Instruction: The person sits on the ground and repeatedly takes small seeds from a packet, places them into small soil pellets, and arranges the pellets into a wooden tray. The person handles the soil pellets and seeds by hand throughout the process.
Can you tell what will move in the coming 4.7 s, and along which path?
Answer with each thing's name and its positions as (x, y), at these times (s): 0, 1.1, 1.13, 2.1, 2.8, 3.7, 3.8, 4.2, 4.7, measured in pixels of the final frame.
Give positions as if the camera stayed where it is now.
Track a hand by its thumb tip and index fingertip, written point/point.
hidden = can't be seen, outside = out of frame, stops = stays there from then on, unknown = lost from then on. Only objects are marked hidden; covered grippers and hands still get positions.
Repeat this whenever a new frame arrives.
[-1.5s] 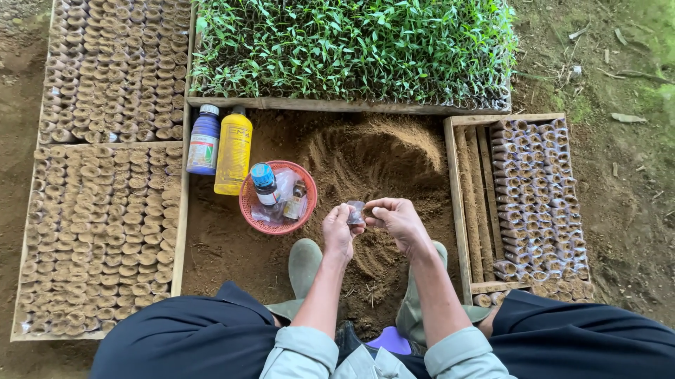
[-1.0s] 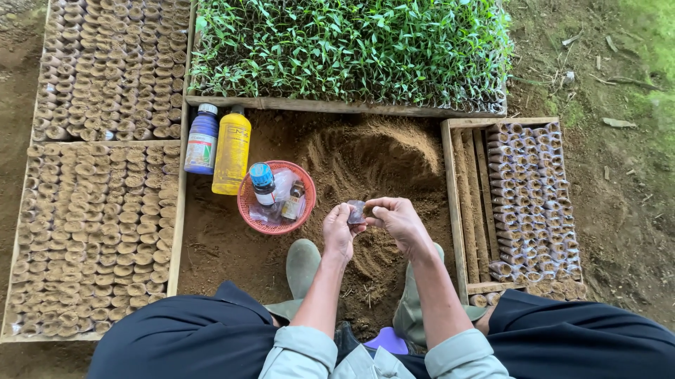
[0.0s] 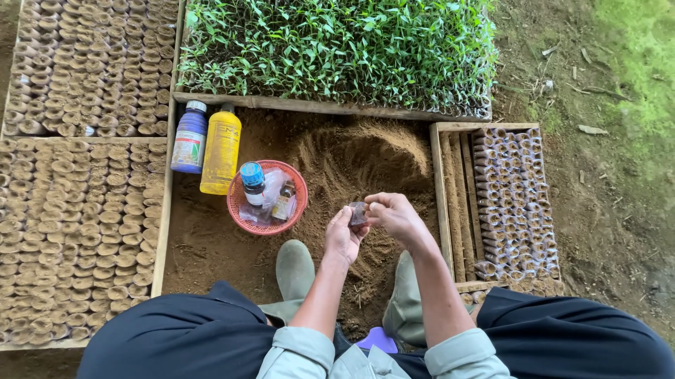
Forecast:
small clear plastic seedling bag: (359, 214) (369, 218) (368, 218) (364, 224) (345, 225) (334, 219) (335, 218) (338, 213) (344, 213)
left hand: (345, 205)/(351, 211) (360, 209)/(363, 213) (359, 209)/(363, 213) (353, 211)/(360, 218) (333, 216)/(342, 218) (318, 211)/(328, 213) (320, 211)/(329, 213) (325, 204)/(334, 207) (331, 203)/(340, 207)
right hand: (373, 206)/(366, 200) (374, 218)/(373, 216) (373, 218)/(373, 217) (375, 221)/(374, 218) (373, 211)/(379, 203) (350, 225)/(347, 222) (359, 222)/(356, 222) (376, 208)/(372, 205) (358, 207)/(351, 201)

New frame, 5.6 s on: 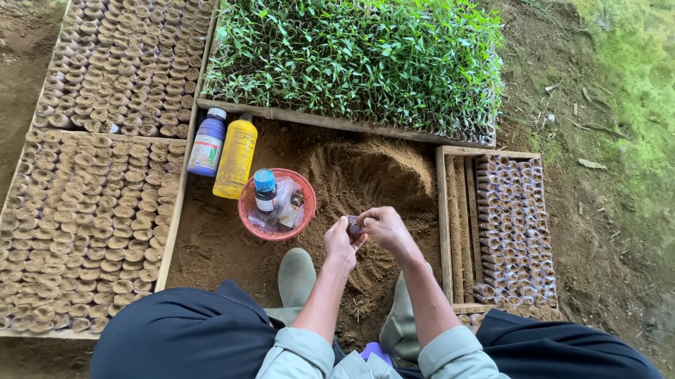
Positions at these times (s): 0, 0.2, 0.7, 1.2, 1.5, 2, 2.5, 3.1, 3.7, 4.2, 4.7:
left hand: (341, 216)/(349, 222) (341, 216)/(348, 222) (345, 216)/(352, 219) (343, 211)/(356, 208) (343, 209)/(358, 206) (348, 214)/(359, 212) (330, 213)/(342, 210) (331, 209)/(344, 208) (336, 212)/(350, 210) (342, 213)/(354, 210) (348, 214)/(357, 212)
right hand: (368, 224)/(357, 220) (367, 222)/(357, 213) (364, 231)/(363, 227) (369, 220)/(370, 213) (355, 227)/(360, 207) (359, 216)/(360, 214) (351, 206)/(353, 194) (348, 233)/(345, 215) (383, 224)/(381, 221) (371, 222)/(368, 212) (369, 225)/(361, 211)

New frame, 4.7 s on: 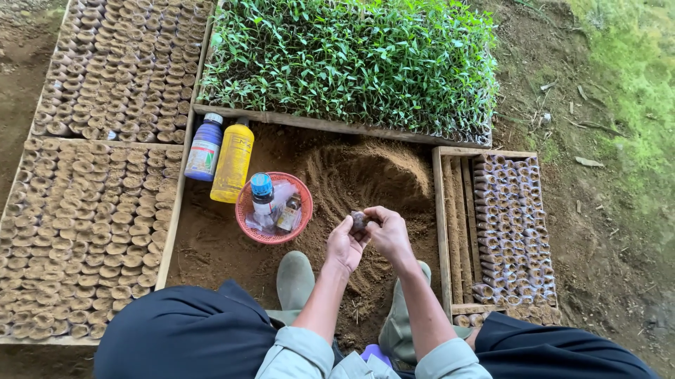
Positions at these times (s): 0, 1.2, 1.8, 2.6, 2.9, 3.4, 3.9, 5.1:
small clear plastic seedling bag: (359, 221) (357, 221) (360, 221) (351, 219) (353, 220) (357, 222) (367, 224) (383, 226)
left hand: (347, 216)/(357, 214) (348, 212)/(359, 213) (349, 210)/(363, 208) (336, 211)/(350, 206) (338, 211)/(352, 208) (342, 213)/(355, 212) (351, 214)/(363, 213) (365, 217)/(380, 221)
right hand: (369, 227)/(361, 213) (360, 231)/(365, 221) (369, 217)/(373, 209) (363, 243)/(374, 223) (367, 253)/(365, 239) (388, 230)/(386, 225) (376, 226)/(367, 216) (380, 228)/(381, 221)

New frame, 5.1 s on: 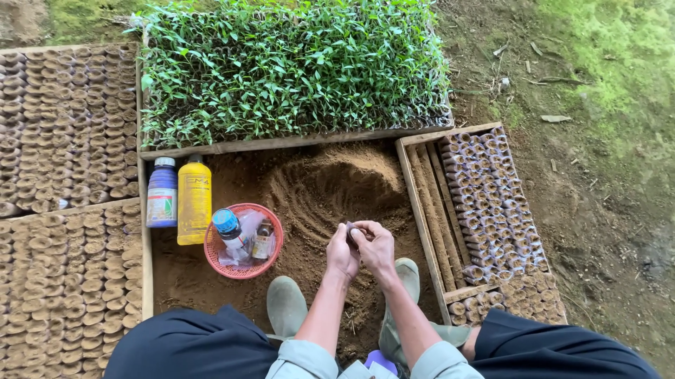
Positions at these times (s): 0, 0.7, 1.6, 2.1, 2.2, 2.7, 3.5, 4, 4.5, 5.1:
small clear plastic seedling bag: (352, 233) (350, 228) (367, 239) (459, 243) (468, 252) (460, 256) stops
left hand: (337, 224)/(353, 225) (344, 222)/(357, 219) (361, 222)/(367, 227) (420, 237)/(417, 238) (428, 242)/(424, 242) (414, 245)/(407, 245) (342, 245)/(344, 241) (318, 246)/(316, 246) (297, 250)/(303, 252) (290, 246)/(293, 247)
right hand: (354, 233)/(353, 225) (346, 232)/(343, 225) (372, 232)/(365, 228) (461, 246)/(459, 240) (472, 255)/(473, 250) (464, 255)/(462, 253) (410, 215)/(409, 213) (348, 245)/(346, 241) (275, 228)/(280, 232) (266, 224)/(266, 219)

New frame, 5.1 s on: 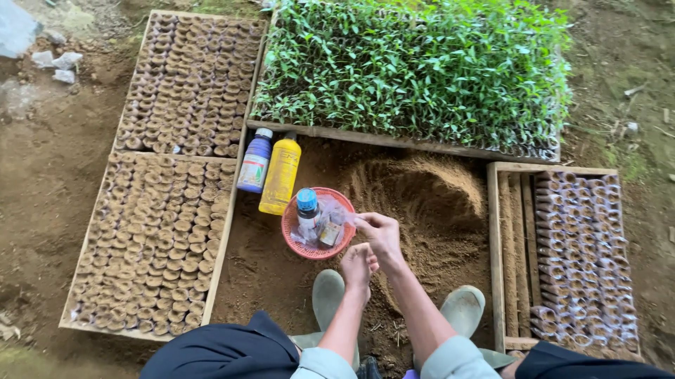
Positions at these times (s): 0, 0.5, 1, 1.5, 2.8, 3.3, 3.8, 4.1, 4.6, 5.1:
small clear plastic seedling bag: (349, 218) (393, 236) (418, 253) (435, 248) (426, 250) (427, 251) (427, 253) (425, 256) stops
left hand: (366, 250)/(369, 251) (383, 232)/(386, 236) (411, 240)/(413, 245) (419, 241)/(420, 243) (417, 239)/(421, 244) (421, 240)/(421, 244) (423, 242)/(425, 248) (425, 244)/(427, 254) (420, 242)/(427, 250) (416, 241)/(421, 248)
right hand: (353, 224)/(354, 219) (400, 246)/(402, 242) (429, 257)/(426, 256) (443, 250)/(441, 253) (435, 250)/(434, 252) (432, 253)/(434, 248) (430, 257)/(433, 253) (429, 250)/(432, 253) (433, 253)/(432, 255) (425, 254)/(429, 260)

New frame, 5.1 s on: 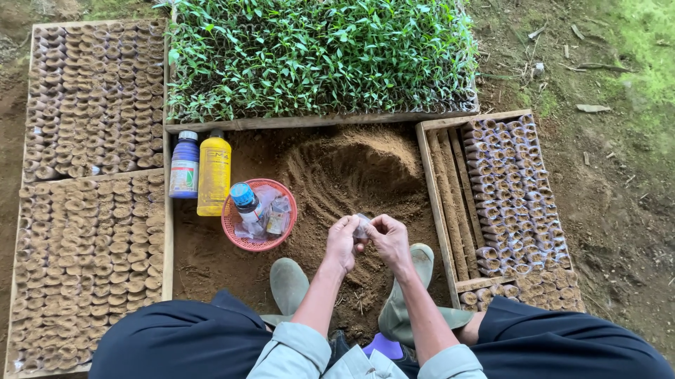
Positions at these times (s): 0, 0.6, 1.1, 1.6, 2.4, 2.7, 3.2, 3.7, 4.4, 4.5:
small clear plastic seedling bag: (362, 228) (359, 229) (355, 231) (346, 233) (346, 229) (348, 228) (343, 230) (343, 230) (349, 228) (350, 226)
left hand: (355, 215)/(360, 221) (354, 212)/(362, 215) (350, 216)/(352, 220) (337, 218)/(341, 222) (336, 217)/(340, 221) (337, 215)/(339, 219) (342, 215)/(340, 220) (342, 215)/(341, 220) (343, 216)/(345, 213) (343, 218)/(347, 214)
right hand: (362, 225)/(366, 230) (358, 228)/(355, 223) (359, 218)/(359, 212) (356, 242)/(374, 222) (369, 234)/(369, 231) (355, 226)/(352, 219) (349, 229)/(340, 223) (345, 229)/(337, 225) (350, 232)/(352, 231) (346, 235)/(347, 235)

